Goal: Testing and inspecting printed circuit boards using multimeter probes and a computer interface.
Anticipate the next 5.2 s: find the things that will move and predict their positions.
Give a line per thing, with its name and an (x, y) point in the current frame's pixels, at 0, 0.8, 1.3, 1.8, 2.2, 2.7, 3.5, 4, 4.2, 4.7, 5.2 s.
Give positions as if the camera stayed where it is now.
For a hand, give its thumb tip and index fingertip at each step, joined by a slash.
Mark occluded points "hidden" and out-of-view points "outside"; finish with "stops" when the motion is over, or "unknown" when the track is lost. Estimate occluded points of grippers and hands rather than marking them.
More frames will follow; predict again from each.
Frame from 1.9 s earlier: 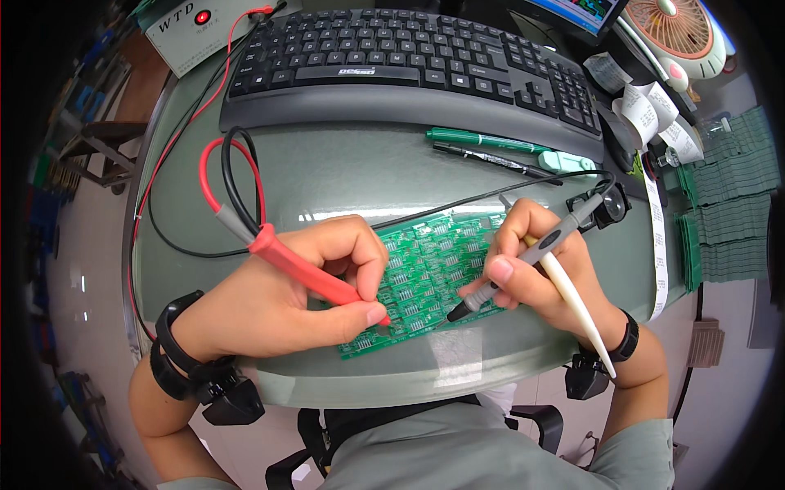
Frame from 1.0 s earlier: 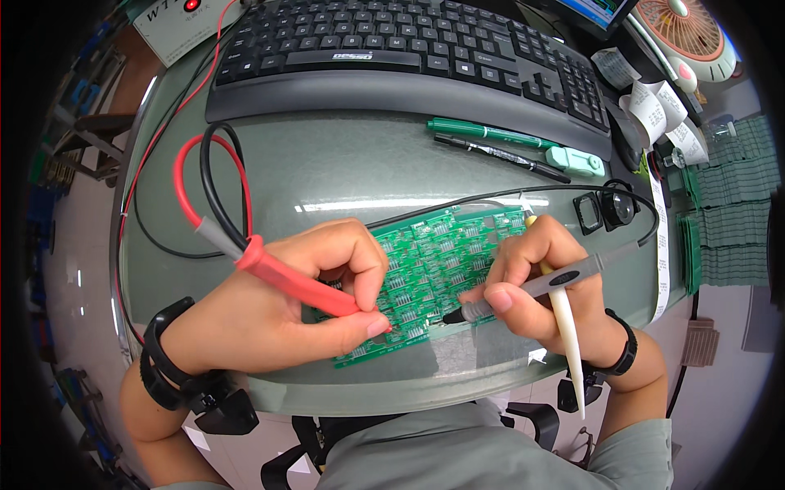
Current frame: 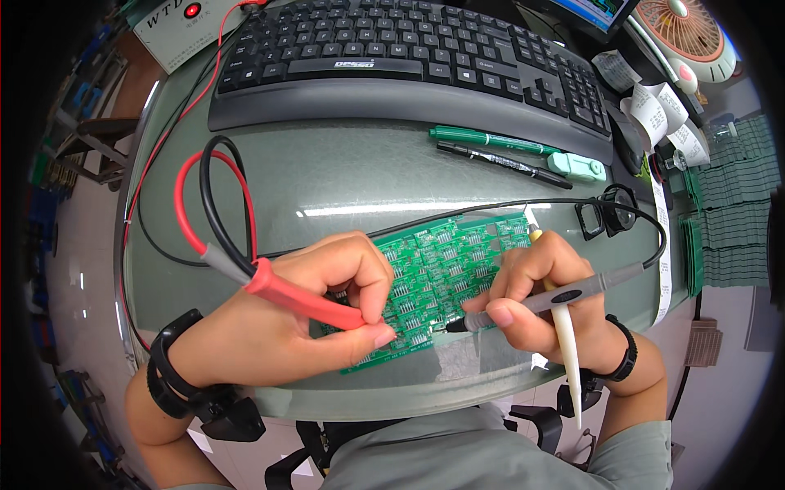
red multimeter probe: (304, 301) (328, 324) (264, 305) (312, 313) (312, 313) (317, 315) (318, 312) (321, 312) (321, 311) (321, 302) (323, 303)
grey multimeter probe: (548, 299) (486, 293) (290, 259) (346, 269) (347, 269) (351, 266) (354, 265) stops
white craft knife with yellow collar: (562, 318) (546, 334) (572, 363) (527, 389) (524, 392) (521, 396) (524, 388) (526, 384) (519, 394) (515, 370) (544, 374)
left hand: (383, 343)/(363, 323) (405, 383)/(418, 334) (322, 318)/(355, 381) (368, 357)/(364, 376) (369, 358)/(367, 377) (363, 353)/(372, 383) (368, 356)/(368, 373) (365, 346)/(373, 379) (370, 354)/(367, 370) (371, 344)/(367, 369) (369, 343)/(366, 369)
right hand: (483, 316)/(510, 299) (455, 357)/(453, 269) (486, 368)/(489, 348) (458, 366)/(471, 359) unknown

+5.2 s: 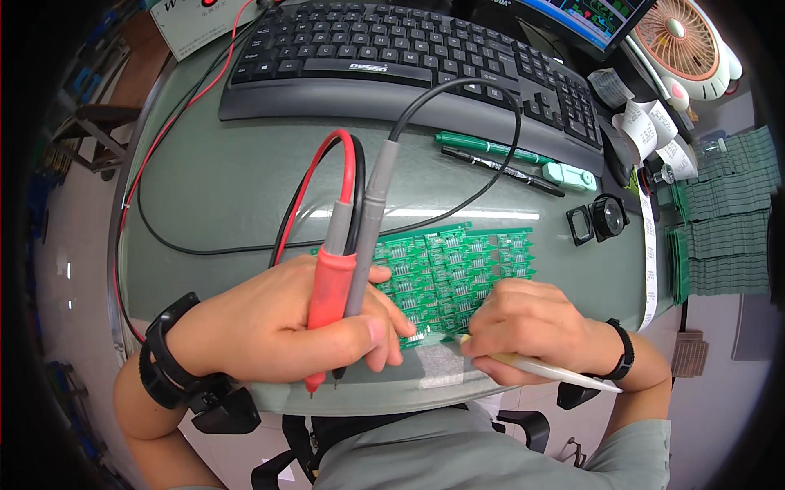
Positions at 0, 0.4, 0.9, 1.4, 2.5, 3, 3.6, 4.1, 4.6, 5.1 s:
red multimeter probe: (330, 294) (325, 293) (325, 292) (327, 292) (238, 206) (285, 247) (240, 213) (280, 212) stops
grey multimeter probe: (364, 254) (358, 252) (359, 253) (362, 252) (246, 154) (314, 187) (255, 156) (300, 167) stops
white craft knife with yellow collar: (540, 367) (512, 367) (513, 366) (512, 367) (543, 163) (608, 241) (574, 294) (517, 302) stops
green marker pen: (495, 148) (495, 148) (495, 148) (495, 148) (491, 148) (569, 222) (571, 300) (530, 306) stops
green marker cap: (455, 138) (455, 138) (455, 138) (455, 138) (455, 142) (437, 280) (351, 208) (376, 224) stops
left hand: (377, 333)/(369, 361) (376, 331)/(367, 363) (376, 331)/(367, 363) (378, 332)/(365, 361) (298, 173)/(348, 211) (384, 233)/(411, 246) (319, 177)/(312, 272) (351, 201)/(343, 276) stops
right hand: (478, 365)/(459, 345) (482, 358)/(449, 344) (482, 361)/(445, 340) (480, 354)/(444, 337) (541, 162)/(542, 155) (518, 251)/(545, 188) (511, 344)/(525, 292) (457, 340)/(480, 318) stops

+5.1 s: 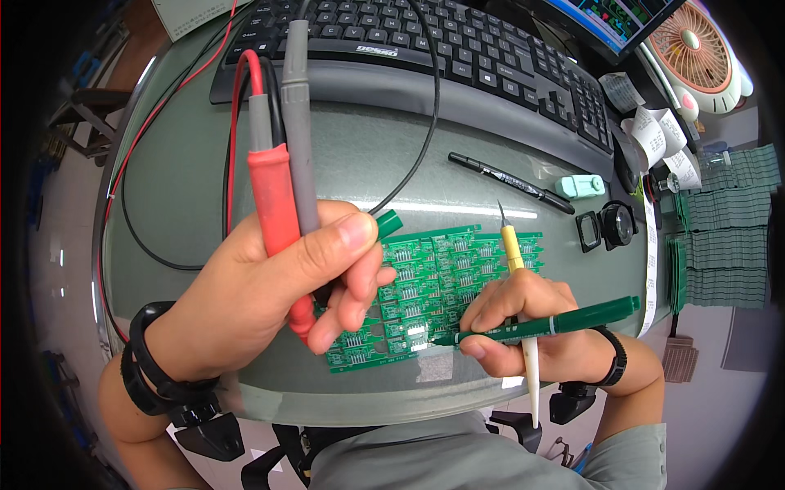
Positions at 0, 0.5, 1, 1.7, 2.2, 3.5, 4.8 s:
red multimeter probe: (276, 211) (275, 212) (275, 213) (275, 213) hidden hidden (289, 284)
grey multimeter probe: (299, 159) (299, 161) (300, 159) (300, 159) hidden hidden (316, 224)
white craft knife with yellow collar: (525, 312) (525, 313) (540, 313) (531, 313) (532, 313) (531, 313) (557, 311)
green marker pen: (542, 326) (542, 327) (556, 319) (548, 323) (549, 321) (549, 327) (519, 224)
green marker cap: (385, 224) (385, 225) (385, 228) (384, 228) hidden hidden (405, 272)
right hand: (461, 353)/(485, 330) (458, 356)/(484, 333) (473, 347)/(500, 327) (465, 346)/(497, 322) (465, 348)/(491, 325) (463, 354)/(490, 332) (480, 304)/(479, 275)

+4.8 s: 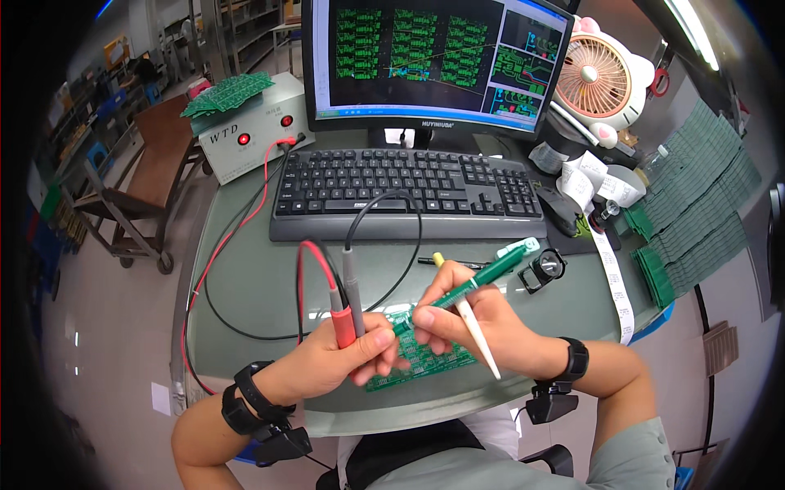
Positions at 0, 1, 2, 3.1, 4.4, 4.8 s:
red multimeter probe: (343, 328) (345, 319) (350, 336) (350, 335) (358, 335) (359, 334)
grey multimeter probe: (353, 300) (491, 312) (493, 333) (525, 183) (510, 185) (507, 192)
white craft knife with yellow collar: (467, 316) (505, 308) (499, 328) (555, 219) (535, 216) (531, 219)
green marker pen: (466, 288) (484, 308) stops
green marker cap: (402, 327) (455, 325) stops
left hand: (391, 326)/(388, 361) (398, 330)/(381, 338) (399, 359)/(380, 344) (394, 356)/(377, 344) (400, 359)/(381, 347) unknown
right hand: (420, 314)/(428, 311) (465, 327)/(474, 323) (459, 355)/(473, 340) (525, 211)/(537, 210) (514, 205)/(523, 204) (511, 212)/(523, 213)

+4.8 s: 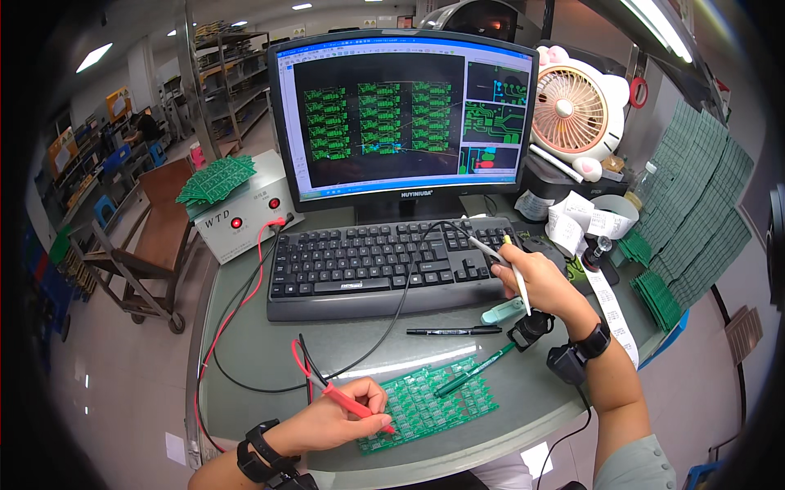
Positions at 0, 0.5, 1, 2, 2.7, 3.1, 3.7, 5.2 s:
red multimeter probe: (349, 404) (348, 403) (304, 381) (333, 371) (274, 344) (256, 340) (230, 329) (353, 370)
grey multimeter probe: (491, 252) (386, 338) (302, 352) (345, 360) (284, 334) (268, 335) hidden hidden
white craft knife with yellow collar: (518, 276) (429, 366) (450, 377) (592, 345) (672, 298) (670, 317) (661, 319) (633, 305)
green circuit board panel: (399, 410) (399, 410) (398, 409) (545, 402) (654, 295) stops
right hand: (496, 272)/(509, 271) (387, 386)/(402, 367) (449, 423)/(429, 378) (576, 384)/(570, 295) (654, 307)/(664, 293) (672, 300)/(647, 300) (656, 304)/(641, 303) (620, 302)/(619, 304)

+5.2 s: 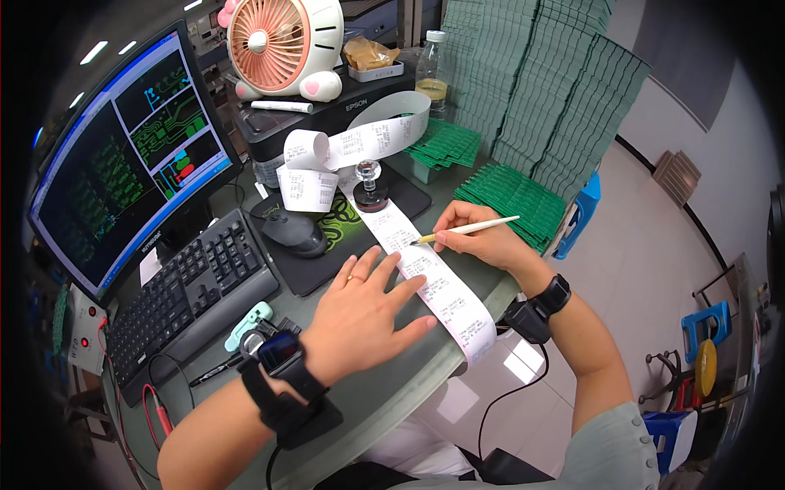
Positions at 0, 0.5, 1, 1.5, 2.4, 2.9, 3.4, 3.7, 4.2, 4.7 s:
white craft knife with yellow collar: (466, 229) (484, 224) (539, 318) (244, 282) (255, 216) (259, 252) (247, 230) (214, 276) (202, 318) (195, 322)
left hand: (426, 320)/(413, 277) (410, 334)/(398, 291) (117, 402)/(120, 409) (116, 409)/(125, 416) (122, 411)/(130, 421) (122, 408)/(130, 415) (125, 405)/(131, 412) (117, 411)/(125, 416) (109, 403)/(119, 410) (107, 406)/(120, 406)
right hand: (438, 235)/(442, 236) (452, 223)/(455, 222) (505, 299)/(511, 290) (190, 251)/(204, 257) (231, 210)/(242, 205) (231, 252)/(239, 247) (227, 234)/(232, 215) (202, 285)/(200, 257) (198, 312)/(185, 288) (202, 314)/(187, 289)

